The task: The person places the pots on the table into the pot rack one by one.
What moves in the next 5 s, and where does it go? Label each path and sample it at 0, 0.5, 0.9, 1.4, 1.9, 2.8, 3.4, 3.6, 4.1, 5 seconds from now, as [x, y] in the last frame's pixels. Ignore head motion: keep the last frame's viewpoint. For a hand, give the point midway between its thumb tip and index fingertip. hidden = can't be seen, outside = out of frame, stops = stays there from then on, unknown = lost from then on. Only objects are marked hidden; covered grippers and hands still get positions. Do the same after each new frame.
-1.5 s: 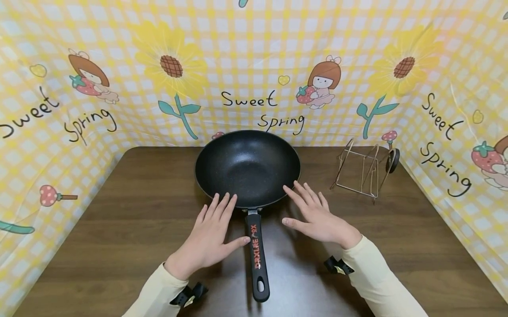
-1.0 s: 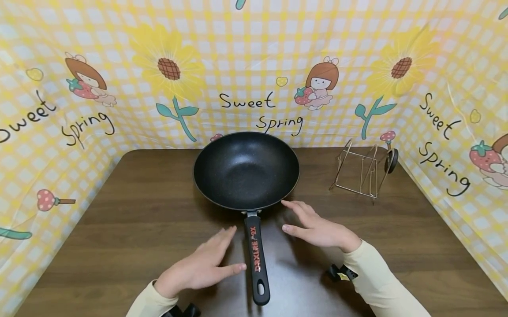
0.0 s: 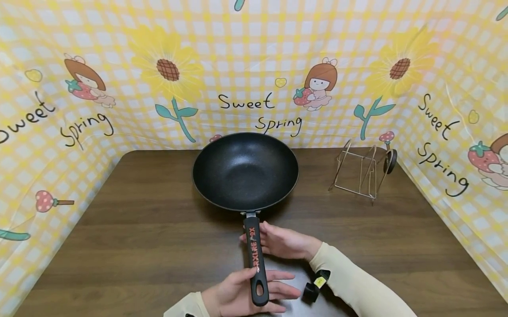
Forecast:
black wok with long handle: [246, 178] [246, 178] [246, 178] [248, 177] [246, 165] [271, 146] [269, 144] [274, 141] [274, 133] [295, 118]
left hand: [270, 267] [262, 270] [247, 271] [252, 279] [261, 281] [259, 276] [262, 278] [262, 274] [273, 264] [288, 254]
right hand: [244, 223] [237, 223] [238, 225] [240, 231] [243, 231] [247, 225] [252, 224] [255, 221] [264, 215] [280, 204]

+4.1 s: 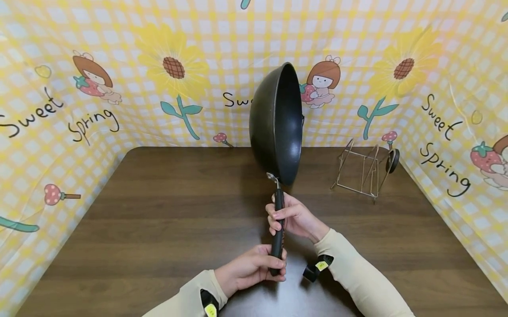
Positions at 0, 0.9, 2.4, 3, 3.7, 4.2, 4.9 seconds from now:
black wok with long handle: [277, 131] [299, 117] [357, 105] [386, 104] [410, 115] [404, 123] [400, 133]
left hand: [275, 260] [290, 251] [316, 251] [331, 254] [343, 259] [343, 261] [342, 263]
right hand: [266, 211] [282, 201] [314, 201] [332, 205] [347, 207] [346, 210] [346, 212]

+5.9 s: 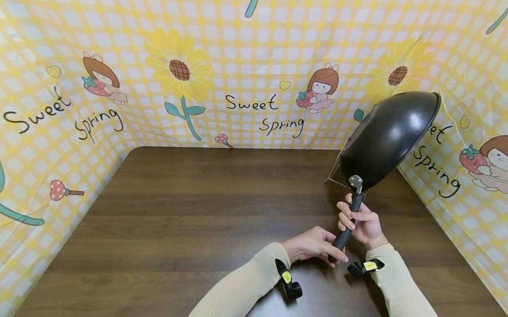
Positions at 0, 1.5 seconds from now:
left hand: [335, 256] [331, 245]

